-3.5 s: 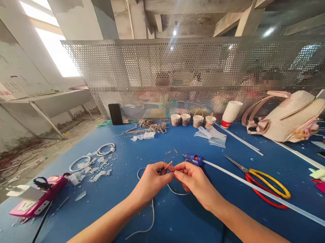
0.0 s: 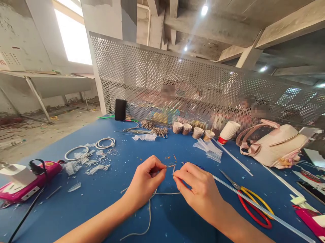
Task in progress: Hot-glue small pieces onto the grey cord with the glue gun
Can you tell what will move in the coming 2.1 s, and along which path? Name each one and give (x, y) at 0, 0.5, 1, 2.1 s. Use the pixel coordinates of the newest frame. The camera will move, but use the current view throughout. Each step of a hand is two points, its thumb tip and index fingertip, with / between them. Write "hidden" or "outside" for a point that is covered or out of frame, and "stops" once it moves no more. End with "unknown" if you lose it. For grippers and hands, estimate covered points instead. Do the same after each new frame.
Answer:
grey cord: (172, 167) (172, 173) (169, 168) (166, 185)
right hand: (178, 176)/(173, 180) (177, 165)/(176, 171) (177, 173)/(173, 179) (174, 167)/(173, 173)

